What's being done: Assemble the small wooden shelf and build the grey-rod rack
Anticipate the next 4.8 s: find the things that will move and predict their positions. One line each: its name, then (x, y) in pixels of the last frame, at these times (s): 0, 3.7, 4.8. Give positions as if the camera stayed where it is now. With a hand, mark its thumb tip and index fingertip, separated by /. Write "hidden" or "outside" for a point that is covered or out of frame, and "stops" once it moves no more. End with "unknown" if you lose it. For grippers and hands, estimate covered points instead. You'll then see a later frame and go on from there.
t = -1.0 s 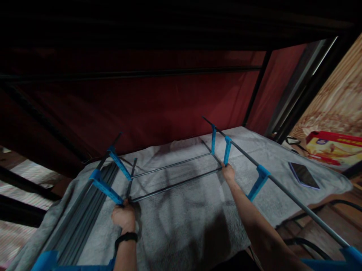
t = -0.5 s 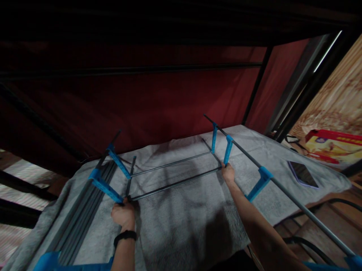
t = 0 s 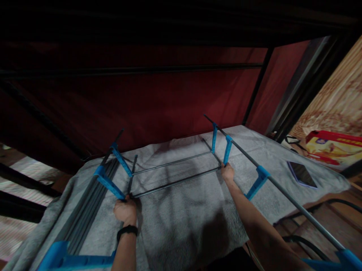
grey metal rod: hidden (189, 202) (181, 184)
left hand: (128, 197)/(126, 202) outside/(159, 260) (183, 184)/(186, 179)
right hand: (223, 165)/(224, 167) (199, 174)/(197, 174) (206, 155)/(205, 154)

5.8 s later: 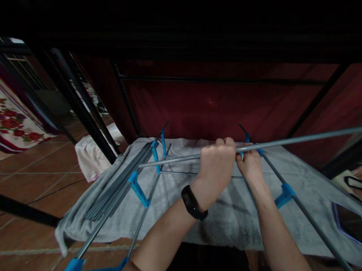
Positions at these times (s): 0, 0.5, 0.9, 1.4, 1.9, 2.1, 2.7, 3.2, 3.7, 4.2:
grey-rod rack frame with blue connectors: (199, 177) (202, 178) (201, 178) (200, 185) (202, 192) (202, 194) stops
grey metal rod: (232, 151) (147, 141) (145, 146) (138, 156) (128, 162) (124, 164) (183, 169) (186, 174) (193, 171) (201, 164)
left hand: (224, 147)/(225, 147) (160, 141)/(158, 142) (151, 155)/(148, 158) (145, 164)/(139, 166) unknown
right hand: (238, 153)/(237, 148) (251, 152)/(255, 151) (259, 153)/(261, 151) (271, 165)/(268, 164) (275, 173)/(275, 173) (267, 170)/(273, 165) (220, 188)/(215, 183) (217, 191)/(211, 187) (218, 181)/(212, 177) (217, 175)/(214, 172)

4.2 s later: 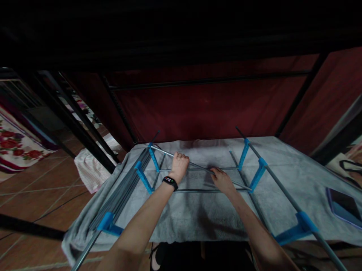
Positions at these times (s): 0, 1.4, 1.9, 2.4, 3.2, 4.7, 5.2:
grey metal rod: (196, 165) (192, 144) (187, 134) (190, 139) (198, 146) (198, 147) (199, 149)
right hand: (213, 174)/(210, 171) (190, 145)/(193, 151) (179, 134)/(180, 135) (177, 135)/(176, 136) (171, 150)/(173, 150) (169, 149)/(172, 154) (169, 151)/(171, 153)

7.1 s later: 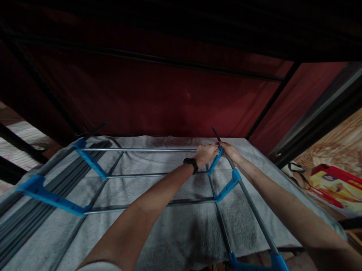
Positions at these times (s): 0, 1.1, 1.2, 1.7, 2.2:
left hand: (219, 153)/(219, 152) (217, 153)/(214, 153) (217, 153)/(214, 153) (194, 154)/(194, 146) (161, 154)/(159, 153)

